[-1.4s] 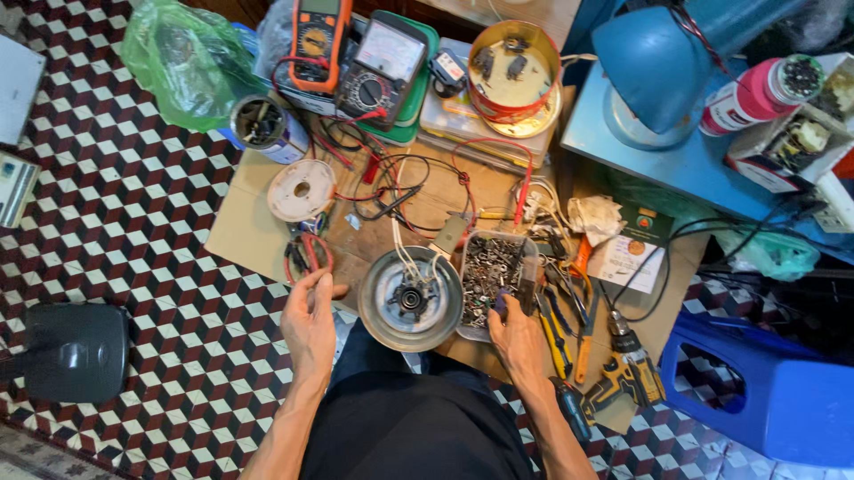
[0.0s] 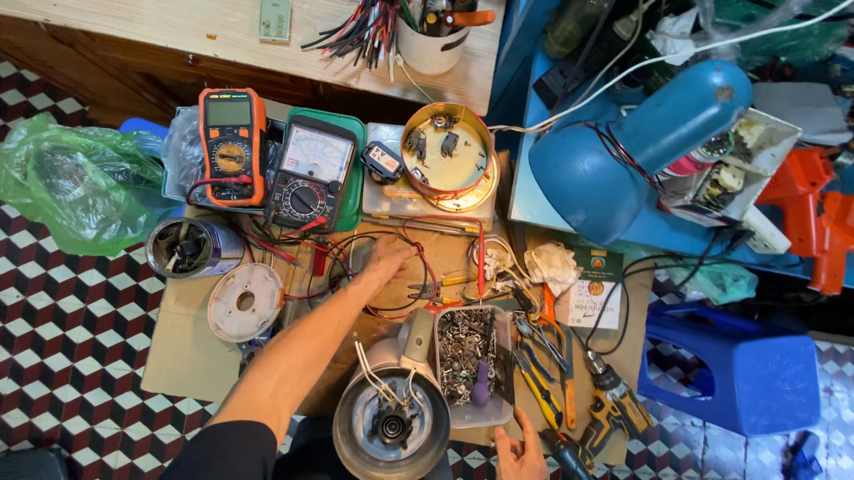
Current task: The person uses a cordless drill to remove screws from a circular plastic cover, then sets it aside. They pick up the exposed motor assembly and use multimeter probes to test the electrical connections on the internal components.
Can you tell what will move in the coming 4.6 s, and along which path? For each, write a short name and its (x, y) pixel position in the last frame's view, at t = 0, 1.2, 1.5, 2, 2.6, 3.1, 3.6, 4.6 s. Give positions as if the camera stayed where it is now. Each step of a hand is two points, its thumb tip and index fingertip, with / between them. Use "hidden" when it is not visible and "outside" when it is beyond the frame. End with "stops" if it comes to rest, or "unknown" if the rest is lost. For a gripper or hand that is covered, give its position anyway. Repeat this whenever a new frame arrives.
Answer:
red multimeter probe: (480, 260) (466, 325) (536, 350) outside outside (337, 450) (307, 471) (296, 371)
black multimeter probe: (438, 228) (458, 346) (498, 365) (429, 460) (349, 458) outside (470, 472) (466, 465)
left hand: (424, 243)/(403, 227) (259, 458)/(268, 440) (220, 478)/(231, 452) outside/(295, 461) outside (342, 473)/(357, 436) (332, 459)/(354, 454) (312, 386)/(335, 375)
right hand: (494, 421)/(519, 400) (483, 297)/(455, 274) (532, 367)/(484, 341) outside outside (435, 479)/(445, 456) (439, 449)/(444, 426) (436, 443)/(447, 423)

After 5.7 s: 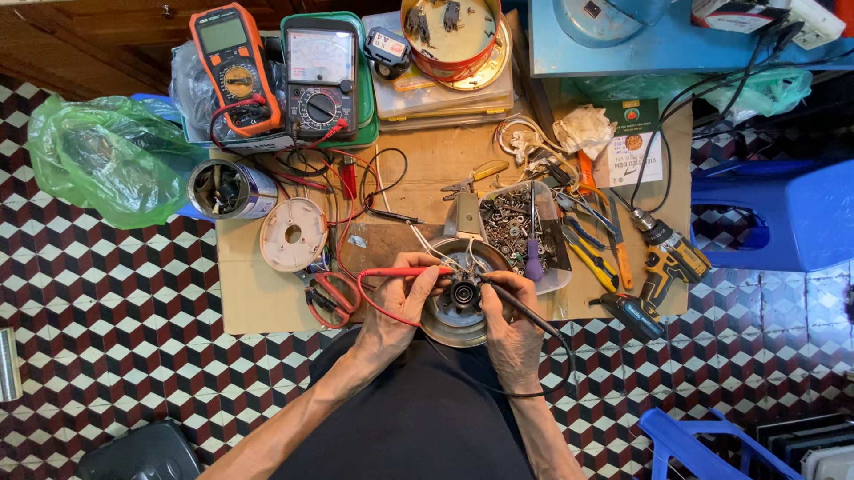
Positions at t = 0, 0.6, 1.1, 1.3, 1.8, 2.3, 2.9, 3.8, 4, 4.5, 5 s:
red multimeter probe: (404, 272) (404, 270) (402, 275) (414, 277) (420, 278) (418, 277) (415, 283) (433, 271) (432, 269) (433, 266) (424, 267)
black multimeter probe: (520, 307) (509, 305) (517, 308) (515, 309) (516, 310) (522, 311) (524, 315) stops
left hand: (432, 271)/(439, 264) (432, 271)/(436, 261) (433, 276)/(435, 264) (445, 278)/(447, 262) (448, 280)/(451, 269) (447, 279)/(451, 270) (444, 285)/(447, 273) (463, 275)/(464, 264) (463, 272)/(464, 264) stops

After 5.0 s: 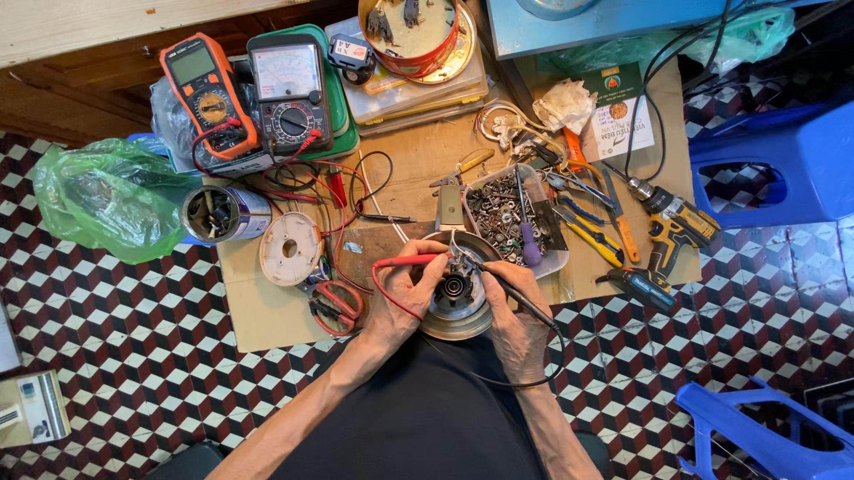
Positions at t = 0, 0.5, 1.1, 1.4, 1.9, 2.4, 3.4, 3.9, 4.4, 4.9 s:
red multimeter probe: (410, 260) (410, 259) (417, 261) (419, 260) (423, 257) (423, 263) (424, 263) (422, 247) (422, 248) (423, 257)
black multimeter probe: (520, 297) (523, 298) (523, 297) (525, 295) (533, 298) (530, 303) (504, 293) (509, 274) (509, 279) (510, 287)

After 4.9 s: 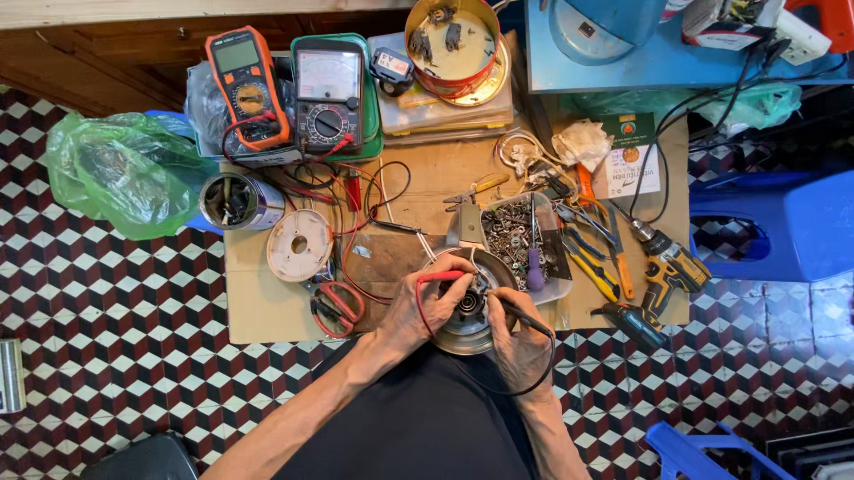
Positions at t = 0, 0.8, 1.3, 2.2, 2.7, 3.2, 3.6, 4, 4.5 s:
red multimeter probe: (443, 276) (440, 277) (440, 280) (437, 313) (438, 297) (437, 289) (436, 285) (437, 281) (438, 277)
black multimeter probe: (522, 315) (513, 317) (513, 323) (505, 336) (512, 335) (513, 332) (521, 331) (535, 330) (544, 324)
left hand: (468, 281)/(469, 268) (467, 281)/(467, 269) (466, 286)/(468, 274) (463, 301)/(473, 283) (466, 295)/(466, 278) (463, 296)/(468, 278) (463, 291)/(467, 275) (465, 288)/(467, 272) (464, 284)/(466, 270)

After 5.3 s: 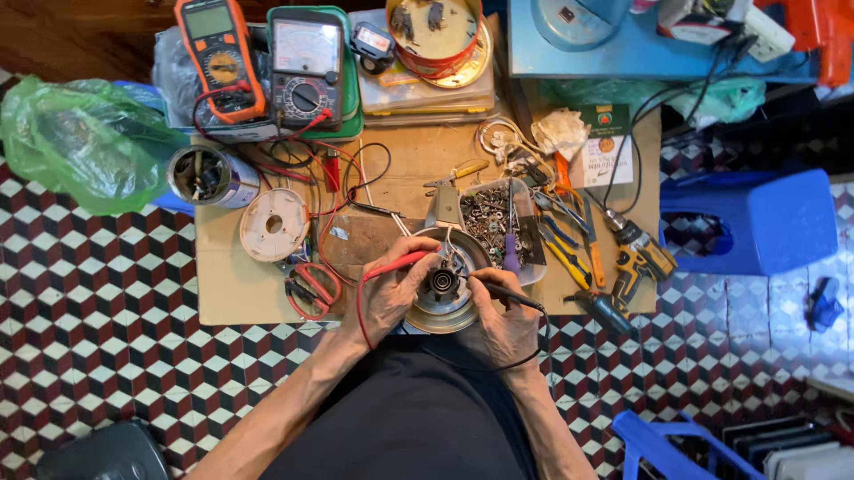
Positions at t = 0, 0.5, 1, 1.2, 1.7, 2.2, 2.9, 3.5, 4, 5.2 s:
red multimeter probe: (398, 264) (386, 310) (392, 313) (395, 314) (398, 314) (399, 317) (407, 305) (403, 301) (396, 295) (399, 302)
black multimeter probe: (508, 293) (495, 255) (490, 252) (487, 258) (487, 259) (484, 257) (483, 258) (481, 253) stops
left hand: (431, 263)/(434, 249) (406, 291)/(405, 278) (408, 288)/(405, 280) (410, 288)/(407, 280) (414, 288)/(408, 280) (416, 290)/(410, 281) (426, 283)/(417, 273) (422, 283)/(416, 274) (415, 276)/(411, 268) (421, 282)/(417, 272)
right hand: (473, 283)/(478, 273) (463, 266)/(462, 251) (456, 263)/(455, 250) (455, 265)/(455, 253) (455, 266)/(454, 253) (453, 265)/(453, 252) (452, 264)/(451, 253) (452, 261)/(451, 249) stops

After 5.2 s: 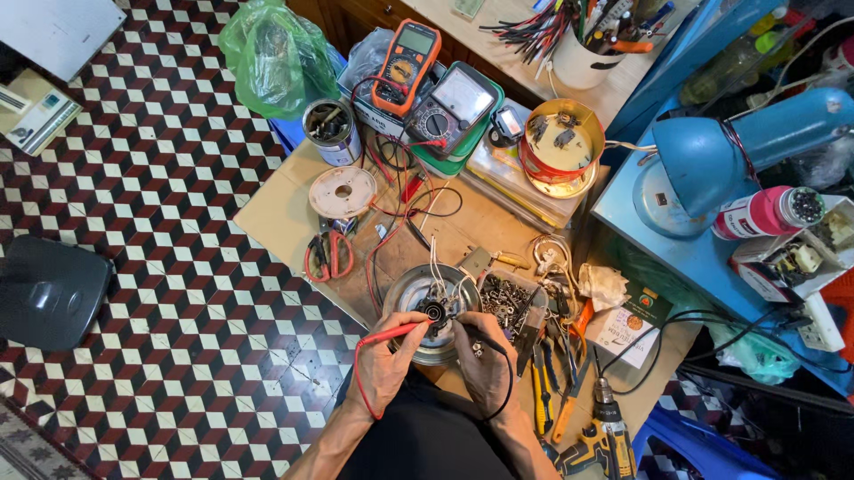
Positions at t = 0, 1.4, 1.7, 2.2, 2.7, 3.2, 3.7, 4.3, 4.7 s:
black multimeter probe: (483, 337) (484, 333) (485, 335) (486, 334) (491, 332) (471, 302) (465, 301) stops
right hand: (453, 328)/(462, 317) (455, 326)/(461, 317) (455, 326)/(461, 316) (455, 326)/(461, 317) (458, 323)/(461, 314) (438, 298)/(441, 295) (436, 302)/(438, 298) (435, 298)/(440, 293) (437, 295)/(440, 290)

